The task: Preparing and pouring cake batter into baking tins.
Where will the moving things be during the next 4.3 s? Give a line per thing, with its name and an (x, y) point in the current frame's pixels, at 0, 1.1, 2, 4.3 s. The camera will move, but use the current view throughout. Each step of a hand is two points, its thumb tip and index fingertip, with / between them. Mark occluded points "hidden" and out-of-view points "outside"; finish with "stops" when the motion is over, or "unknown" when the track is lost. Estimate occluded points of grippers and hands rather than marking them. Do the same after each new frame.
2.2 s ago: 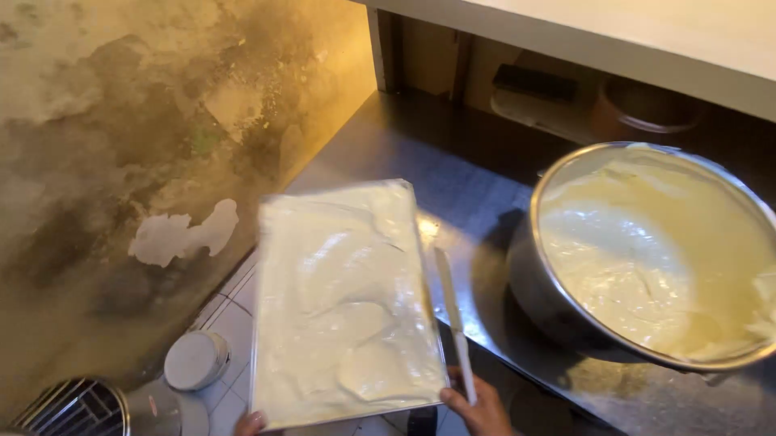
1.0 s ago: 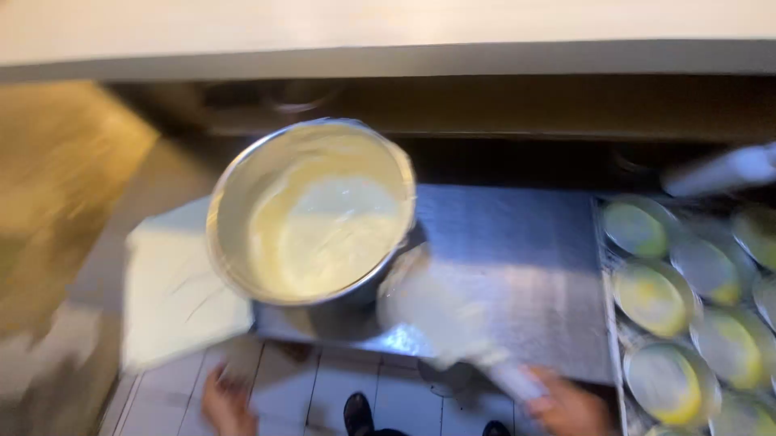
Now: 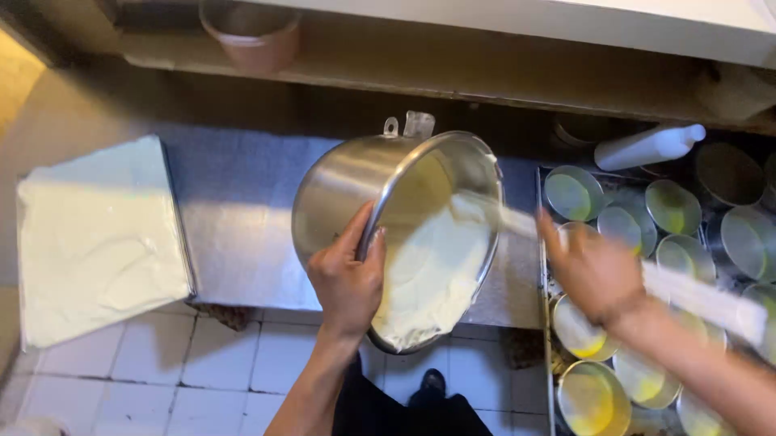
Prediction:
long white spatula: (600, 260) (641, 287) (638, 291) (456, 161)
large steel mixing bowl: (403, 240) (366, 198) (407, 222) (401, 212)
left hand: (379, 235)/(371, 200) (279, 171)/(262, 145) (366, 207)/(349, 179) unknown
right hand: (561, 249)/(540, 213) (658, 308)/(647, 279) (588, 288)/(582, 262) (652, 157)/(686, 147)

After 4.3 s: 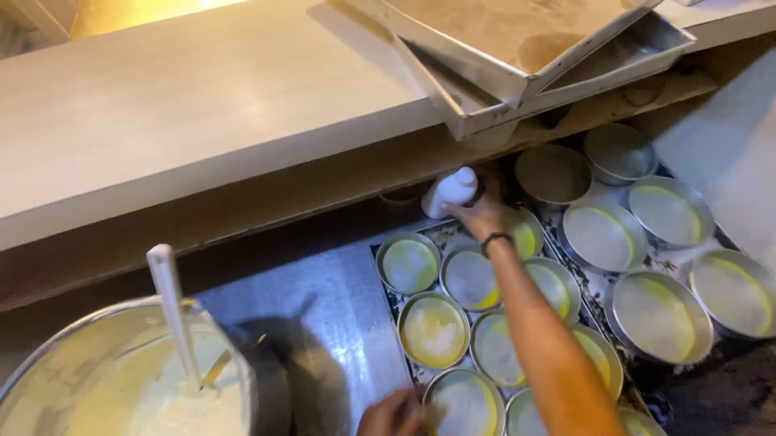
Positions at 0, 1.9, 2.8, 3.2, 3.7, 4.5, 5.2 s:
white plastic bottle: (450, 194) outside outside outside outside outside outside
small white bottle cap: (466, 178) outside (207, 392) (323, 387) (336, 379) (456, 267) (398, 315)
right hand: (444, 208)/(475, 183) outside outside outside outside (437, 321)/(428, 295) (359, 399)/(339, 332)

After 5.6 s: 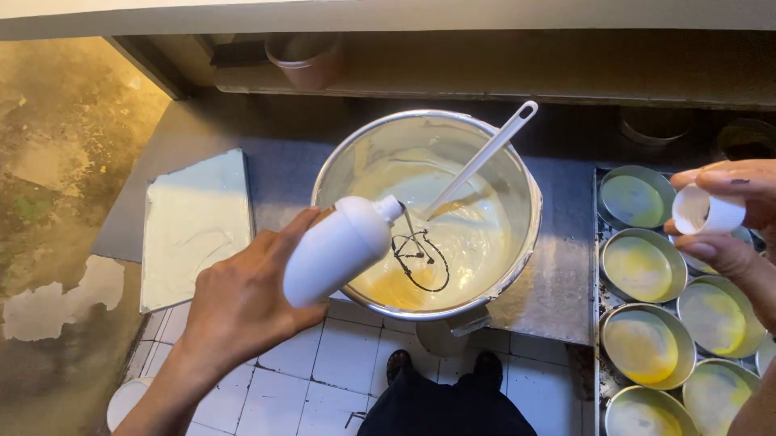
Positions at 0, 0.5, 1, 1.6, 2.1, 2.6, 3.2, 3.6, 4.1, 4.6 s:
long white spatula: (477, 163) (477, 163) (477, 163) (477, 163) (477, 163) (477, 163) (478, 190) (560, 174) (560, 228) (588, 301)
large steel mixing bowl: (427, 216) (427, 216) (427, 216) (427, 216) (427, 216) (427, 216) (407, 217) (433, 245) (474, 258) (490, 260)
white plastic bottle: (338, 251) (365, 283) (478, 349) outside outside outside stops
small white bottle cap: (708, 211) (592, 185) (562, 310) outside outside hidden hidden hidden hidden hidden
left hand: (311, 304)/(307, 204) (343, 339)/(373, 257) (451, 399)/(481, 264) outside outside outside (312, 198)/(317, 188) (356, 191)/(358, 172) (413, 219)/(407, 190) (413, 222)/(406, 191)
right hand: (692, 244)/(710, 174) (629, 165)/(574, 174) (597, 340)/(564, 334) outside unknown

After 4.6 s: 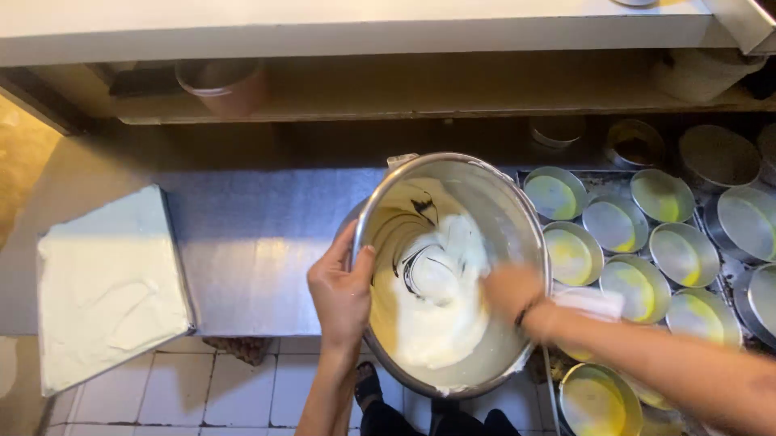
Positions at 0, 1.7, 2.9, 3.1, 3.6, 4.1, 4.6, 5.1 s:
long white spatula: (533, 294) (481, 295) (524, 252) (478, 273) (454, 329) (464, 301) (446, 263) (479, 304)
large steel mixing bowl: (449, 274) (445, 281) (436, 280) (424, 282) (426, 294) (419, 275) (411, 269) (407, 264)
left hand: (371, 249)/(360, 218) (363, 261)/(351, 224) (378, 259)/(369, 221) (374, 264)/(363, 227) (360, 263)/(349, 226) (351, 260)/(339, 225) (352, 249)/(342, 215) (354, 251)/(339, 220)
right hand: (490, 272)/(493, 285) (441, 269)/(459, 274) (485, 238)/(493, 236) (441, 258)/(437, 263) (423, 301)/(423, 308) (421, 273)/(432, 283) (399, 269)/(412, 258) (439, 282)/(440, 284)

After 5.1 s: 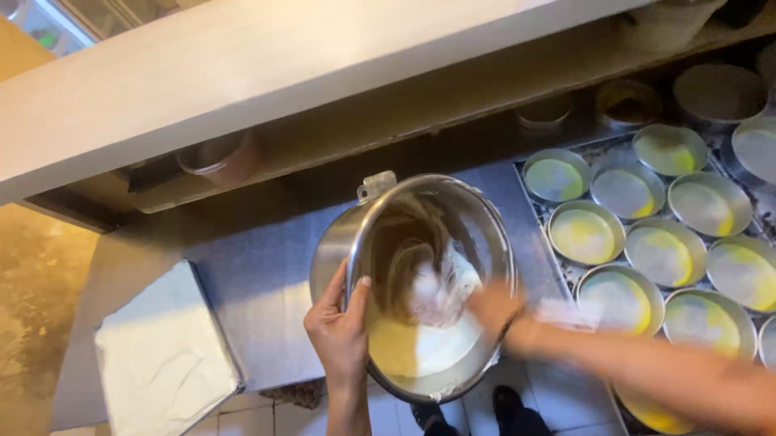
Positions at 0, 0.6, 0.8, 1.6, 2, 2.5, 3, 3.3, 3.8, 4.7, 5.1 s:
long white spatula: (507, 306) (481, 318) (471, 262) (523, 255) (523, 254) (467, 336) (503, 313) (480, 313) (435, 253) (475, 357) (463, 287)
large steel mixing bowl: (418, 287) (421, 296) (415, 294) (398, 290) (406, 290) (416, 302) (416, 299) (411, 296) (411, 300) (417, 303) (399, 294)
left hand: (366, 286)/(346, 259) (360, 287)/(344, 261) (356, 289)/(336, 263) (351, 290)/(332, 266) (361, 292)/(344, 266) (368, 294)/(350, 264) (358, 295)/(342, 263) (348, 292)/(331, 262) (338, 296)/(322, 263) (360, 290)/(345, 262) (337, 292)/(322, 264)
right hand: (460, 294)/(463, 296) (439, 312)/(439, 316) (431, 272)/(430, 272) (478, 274)/(495, 278) (463, 264)/(469, 257) (421, 322)/(433, 323) (450, 291)/(463, 307) (438, 296)/(446, 297) (409, 279)/(415, 279) (437, 331)/(435, 331) (438, 282)/(428, 289)

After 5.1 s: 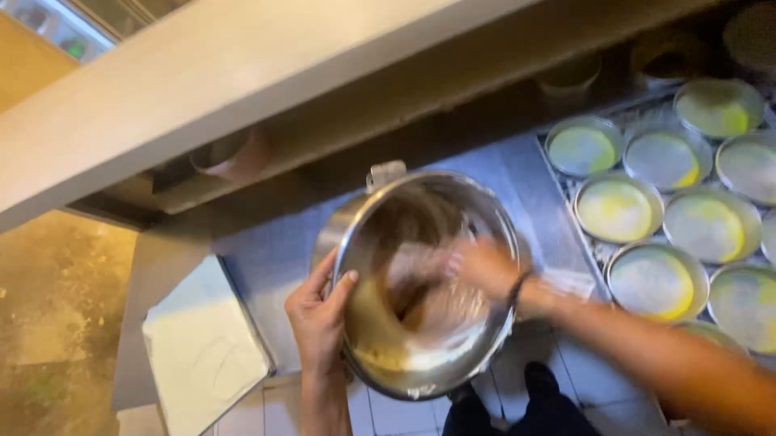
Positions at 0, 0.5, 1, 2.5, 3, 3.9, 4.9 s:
long white spatula: (491, 271) (503, 360) (497, 261) (536, 325) (481, 340) (530, 278) (477, 229)
large steel mixing bowl: (420, 283) (421, 299) (419, 282) (413, 283) (417, 271) (415, 274) (414, 287)
left hand: (356, 283)/(340, 255) (366, 284)/(351, 255) (363, 276)/(347, 248) (357, 265)/(343, 240) (375, 257)/(360, 233) (380, 255)/(362, 229) (341, 282)/(325, 252)
right hand: (465, 268)/(454, 275) (435, 311)/(442, 333) (448, 261)/(443, 261) (515, 322)/(517, 317) (432, 323)/(430, 329) (466, 269)/(476, 277) (431, 245)/(436, 241)

